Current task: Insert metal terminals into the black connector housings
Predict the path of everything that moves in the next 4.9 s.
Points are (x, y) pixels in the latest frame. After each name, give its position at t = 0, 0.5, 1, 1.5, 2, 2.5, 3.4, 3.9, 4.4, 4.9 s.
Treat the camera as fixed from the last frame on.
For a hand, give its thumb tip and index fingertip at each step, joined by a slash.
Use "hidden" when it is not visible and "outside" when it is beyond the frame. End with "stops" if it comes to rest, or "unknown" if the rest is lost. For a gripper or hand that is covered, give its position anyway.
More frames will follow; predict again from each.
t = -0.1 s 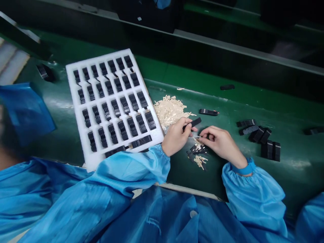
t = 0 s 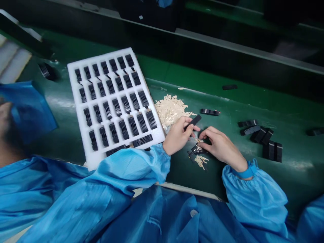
black connector housing: (193, 122) (189, 121) (192, 127) (196, 138) (191, 127) (191, 127) (193, 133) (187, 121) (190, 127) (193, 132)
thin black terminal strip with tan backing: (198, 140) (197, 138) (203, 132) (202, 131) (204, 132) (199, 132) (200, 136) (203, 132) (201, 130) (200, 132)
left hand: (192, 125)/(193, 124) (193, 125)/(190, 124) (198, 130)/(198, 127) (204, 141)/(202, 144) (200, 131)/(199, 129) (197, 132)/(189, 135) (199, 136)/(199, 133) (194, 125)/(196, 120) (199, 131)/(197, 131) (198, 133)/(197, 133)
right hand: (200, 142)/(201, 140) (200, 139)/(201, 138) (206, 130)/(206, 135) (207, 128)/(207, 124) (209, 129)/(207, 128) (202, 131)/(201, 130) (202, 137)/(201, 136) (207, 131)/(205, 134) (205, 131)/(203, 134) (203, 132)/(201, 135)

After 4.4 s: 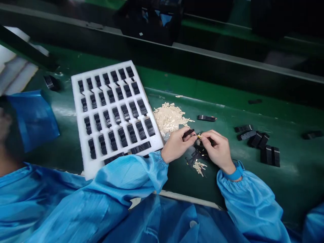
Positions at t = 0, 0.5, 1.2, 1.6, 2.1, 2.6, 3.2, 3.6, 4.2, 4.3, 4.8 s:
black connector housing: (188, 133) (191, 138) (187, 132) (193, 137) (191, 131) (198, 134) stops
thin black terminal strip with tan backing: (199, 136) (198, 138) (199, 134) (201, 136) (205, 134) (203, 134) hidden hidden hidden hidden hidden
right hand: (203, 137)/(201, 140) (201, 138)/(199, 141) (206, 131)/(206, 137) (207, 131)/(204, 141) (204, 135)/(207, 137) (202, 136)/(204, 138) stops

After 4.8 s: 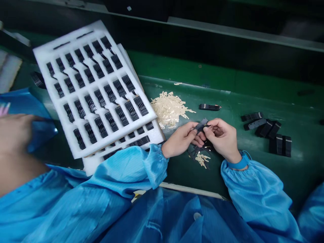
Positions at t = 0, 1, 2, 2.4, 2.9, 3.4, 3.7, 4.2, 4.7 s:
left hand: (202, 129)/(202, 131) (201, 130)/(203, 131) (196, 129)/(198, 128) (196, 131)/(196, 128) (199, 135)/(200, 137) (201, 135)/(200, 139) (199, 135)/(200, 137) (198, 132)/(199, 132) (199, 129)/(198, 137)
right hand: (204, 128)/(206, 129) (204, 129)/(206, 130) (210, 125)/(212, 122) (206, 126)/(206, 125) (205, 129)/(207, 132) (205, 130)/(208, 132) (204, 130)/(207, 131) (205, 125)/(209, 128) (208, 124)/(210, 126)

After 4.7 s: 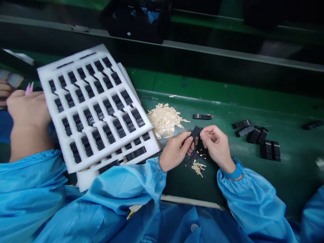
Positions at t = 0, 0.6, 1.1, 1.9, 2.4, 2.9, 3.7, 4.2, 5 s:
black connector housing: (195, 134) (197, 136) (197, 137) (199, 138) (197, 139) (200, 142) (197, 137) (196, 139) (199, 104)
left hand: (193, 138)/(193, 146) (197, 139)/(197, 146) (196, 138)/(196, 145) (196, 139)/(196, 147) (197, 139)/(196, 148) (198, 142)/(197, 150) (192, 139)/(195, 144) (192, 138)/(194, 146) (189, 134)/(195, 138)
right hand: (201, 133)/(204, 134) (200, 137)/(200, 137) (206, 132)/(207, 133) (205, 132)/(207, 137) (203, 133)/(196, 133) (206, 135)/(197, 138) (200, 134)/(197, 131) (202, 131)/(202, 131) (208, 122)/(206, 121)

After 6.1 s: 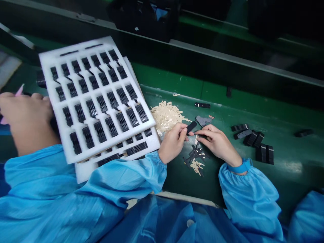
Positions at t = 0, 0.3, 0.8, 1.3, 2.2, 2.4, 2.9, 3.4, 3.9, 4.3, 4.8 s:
black connector housing: (190, 127) (190, 127) (185, 130) (185, 129) (183, 128) (186, 132) (186, 132) (179, 126) (184, 130) (193, 141) (195, 132)
thin black terminal strip with tan backing: (196, 138) (197, 137) (195, 133) (193, 135) (198, 132) (195, 135) (195, 135) (188, 126) (193, 131) (197, 140) (204, 133)
left hand: (187, 129)/(189, 130) (186, 129)/(188, 129) (192, 132)/(186, 138) (191, 133)/(186, 136) (191, 131)/(190, 129) (193, 135)/(188, 137) (190, 134)/(188, 133) (186, 127)/(183, 129) (190, 132)/(188, 132) (194, 143)/(192, 139) (194, 136)/(195, 136)
right hand: (199, 138)/(197, 134) (201, 136)/(202, 137) (197, 135)/(197, 133) (195, 136)/(195, 138) (200, 133)/(200, 136) (199, 135)/(198, 136) (199, 134)/(198, 137) (202, 131)/(203, 136) (211, 128)/(205, 132) (199, 139)/(200, 144) (199, 134)/(202, 136)

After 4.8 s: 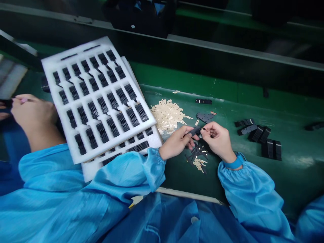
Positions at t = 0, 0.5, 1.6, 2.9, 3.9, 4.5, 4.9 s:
right hand: (200, 131)/(204, 133) (199, 133)/(202, 136) (199, 134)/(202, 136) (204, 131)/(205, 127) (200, 135)/(203, 137) (200, 134)/(203, 135) (208, 128)/(208, 127)

